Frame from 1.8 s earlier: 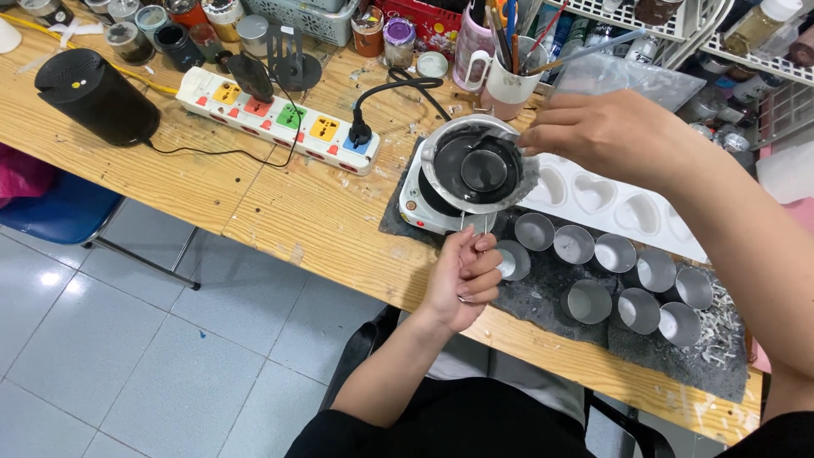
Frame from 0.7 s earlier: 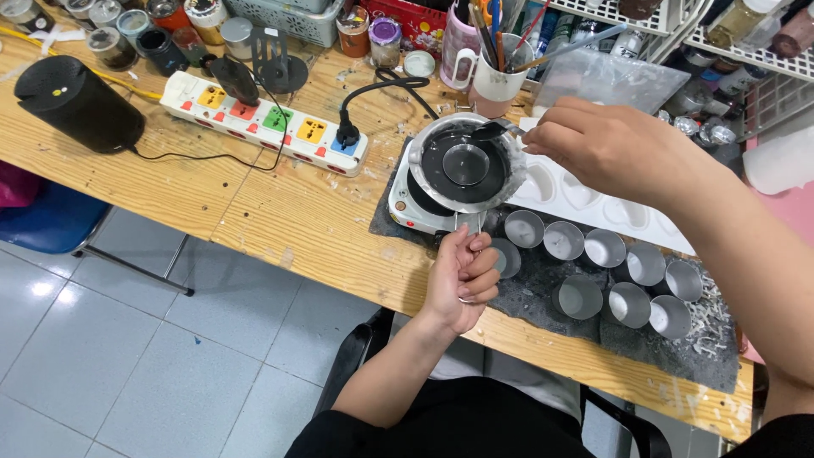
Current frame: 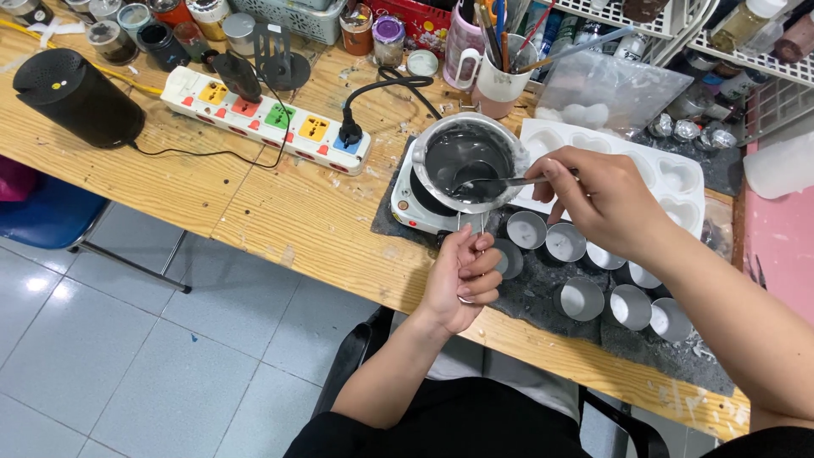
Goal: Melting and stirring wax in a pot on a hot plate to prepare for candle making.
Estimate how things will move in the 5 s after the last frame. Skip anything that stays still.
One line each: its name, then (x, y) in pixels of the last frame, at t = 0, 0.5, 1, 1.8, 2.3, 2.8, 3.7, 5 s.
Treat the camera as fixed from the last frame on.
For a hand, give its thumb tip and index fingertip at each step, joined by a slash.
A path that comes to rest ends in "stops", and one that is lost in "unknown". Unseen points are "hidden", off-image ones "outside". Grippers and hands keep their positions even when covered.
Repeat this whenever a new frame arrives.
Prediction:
metal spoon: (509, 182) (561, 148) (585, 159) (535, 166) (538, 159) stops
small aluminum candle cup: (476, 181) (462, 176) (458, 166) (473, 155) (470, 150) (461, 159) stops
left hand: (468, 224)/(476, 249) (447, 233)/(477, 240) (435, 228)/(468, 240) (417, 222)/(425, 219) (385, 175)/(375, 171) (384, 174)/(376, 175) (386, 177)/(378, 175) (387, 182)/(382, 181)
right hand: (545, 172)/(534, 176) (610, 147)/(599, 142) (629, 180)/(622, 179) (563, 176)/(563, 166) (550, 168)/(559, 139) (499, 227)/(504, 201) (507, 180)/(506, 167) (542, 193)/(554, 183)

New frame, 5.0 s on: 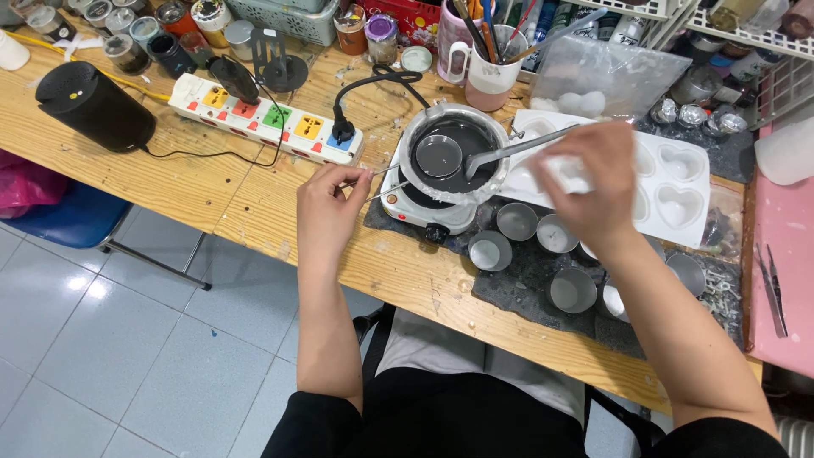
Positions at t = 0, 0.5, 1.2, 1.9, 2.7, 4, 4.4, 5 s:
metal spoon: (519, 148) (511, 150) (460, 120) (426, 161) (498, 146) (490, 127) (490, 100) (444, 112)
small aluminum candle cup: (438, 155) (439, 152) (440, 156) (445, 176) (447, 150) stops
left hand: (370, 175)/(365, 175) (389, 198)/(384, 194) (404, 230)/(399, 202) (402, 230)/(399, 200) (406, 231)/(405, 211) (447, 216)/(479, 242) (455, 216)/(479, 244) (455, 218)/(483, 247)
right hand: (520, 182)/(530, 172) (531, 138)/(524, 140) (462, 116)/(471, 110) (435, 174)/(438, 162) (534, 179)/(529, 166) (517, 125)/(514, 119) (503, 79)/(510, 79) (437, 69)/(456, 85)

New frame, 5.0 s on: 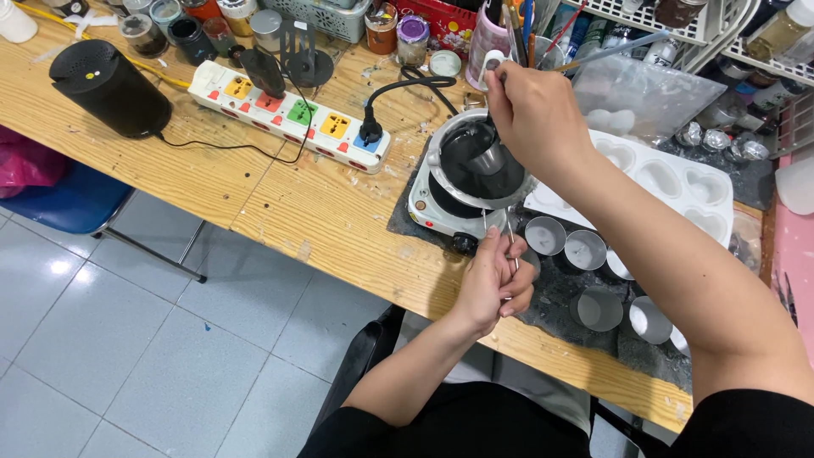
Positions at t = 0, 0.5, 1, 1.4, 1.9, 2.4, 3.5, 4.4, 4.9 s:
metal spoon: (490, 120) (464, 141) (538, 114) (508, 122) (471, 124) (504, 123) (549, 129) (606, 124) (592, 130)
small aluminum candle cup: (485, 158) (469, 158) (467, 161) (468, 169) (481, 177) (502, 176) (473, 162) (490, 163) (494, 169)
left hand: (488, 226)/(515, 257) (486, 225)/(508, 259) (482, 225)/(505, 258) (482, 225)/(504, 257) (484, 226)/(499, 265) stops
right hand: (488, 75)/(504, 92) (464, 129)/(478, 125) (549, 111)/(554, 102) (504, 77)/(521, 92) (464, 95)/(483, 101) (521, 133)/(524, 124) (581, 146)/(580, 140) (681, 111)/(650, 129) (659, 115)/(635, 129)

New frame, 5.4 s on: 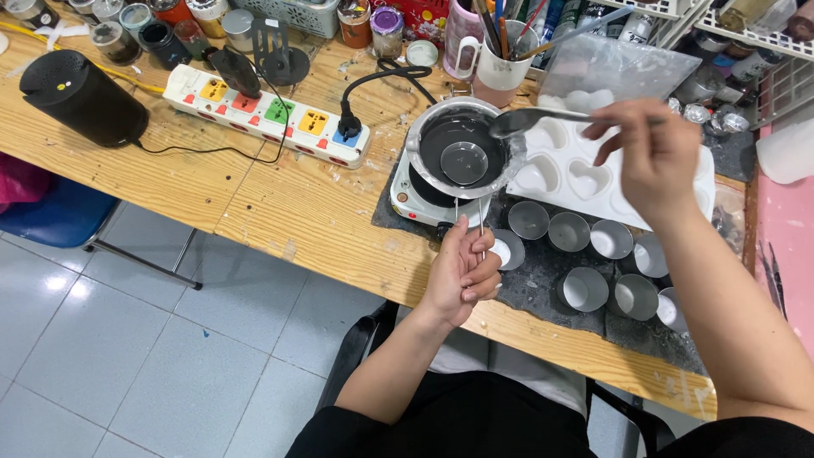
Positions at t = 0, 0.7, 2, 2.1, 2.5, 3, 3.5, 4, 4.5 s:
metal spoon: (560, 116) (510, 161) (503, 154) (502, 145) (502, 155) (483, 171) (504, 141) (514, 152) (521, 145)
small aluminum candle cup: (463, 163) (451, 162) (447, 162) (450, 165) (458, 163) (458, 162) (470, 143) (462, 148) (465, 151)
right hand: (635, 105)/(614, 118) (510, 292)/(509, 258) (514, 164)/(512, 156) (518, 150)/(511, 141) (533, 160)/(529, 158) (502, 184)/(503, 179) (520, 158)/(518, 155) (562, 131)/(548, 140) (583, 133)/(565, 138)

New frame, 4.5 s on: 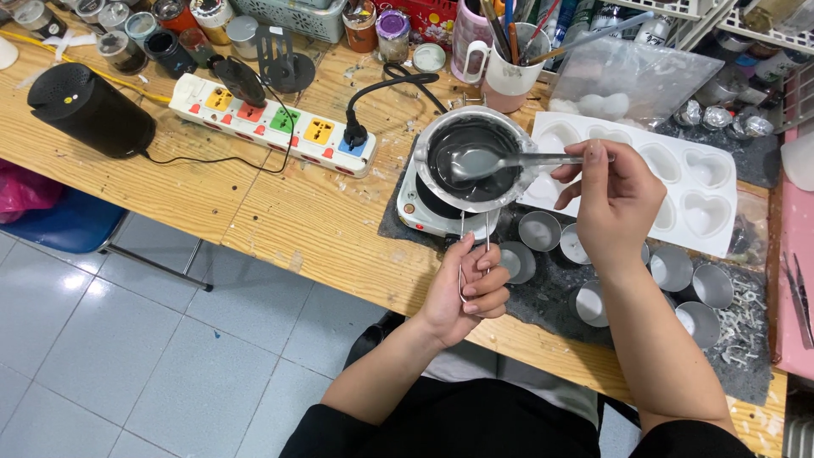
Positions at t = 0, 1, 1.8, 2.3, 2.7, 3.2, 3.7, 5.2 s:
metal spoon: (529, 159) (522, 165) (512, 164) (509, 180) (491, 179) (499, 191) (487, 181) (522, 169)
right hand: (594, 148)/(575, 152) (578, 143)/(555, 153) (544, 172)/(539, 172) (529, 192)/(527, 186) (507, 203)/(504, 190) (517, 228)/(512, 214) (512, 209)/(505, 196) (581, 146)/(562, 154)

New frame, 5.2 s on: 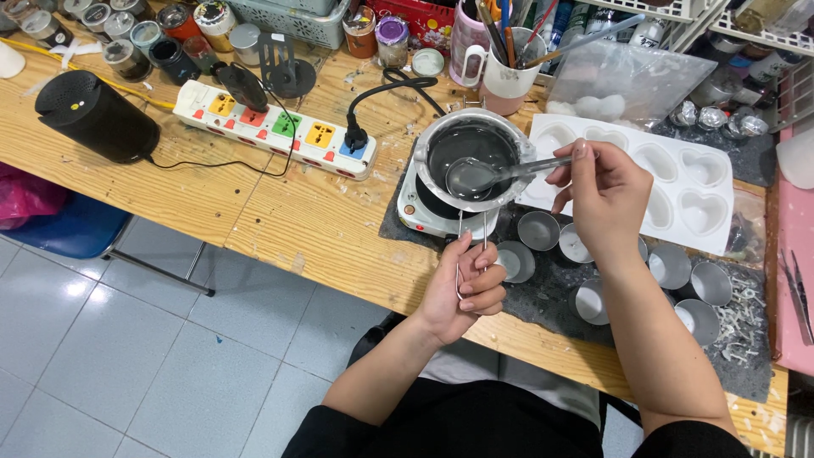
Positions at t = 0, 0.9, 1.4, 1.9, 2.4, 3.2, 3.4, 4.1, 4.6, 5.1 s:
metal spoon: (521, 169) (527, 166) (530, 155) (523, 167) (519, 157) (534, 172) (533, 169) (523, 154) (500, 170) (503, 180)
small aluminum candle cup: (468, 178) (468, 179) (462, 183) (461, 183) (462, 178) (471, 179) (467, 180) (460, 167) (476, 159) (470, 177)
left hand: (467, 229)/(474, 266) (468, 232)/(474, 268) (468, 232)/(475, 267) (468, 232)/(475, 267) (467, 232)/(473, 269) (467, 232)/(473, 268) (467, 233)/(474, 268) (467, 232)/(473, 269) (467, 233)/(474, 268) (466, 235)/(490, 261)
right hand: (579, 146)/(561, 154) (565, 154)/(551, 160) (598, 145)/(576, 150) (583, 175)/(566, 178) (557, 169)/(549, 170) (571, 152)/(554, 161) (585, 142)/(563, 155) (601, 149)/(579, 153) (522, 193)/(517, 183) (526, 203)/(527, 192)

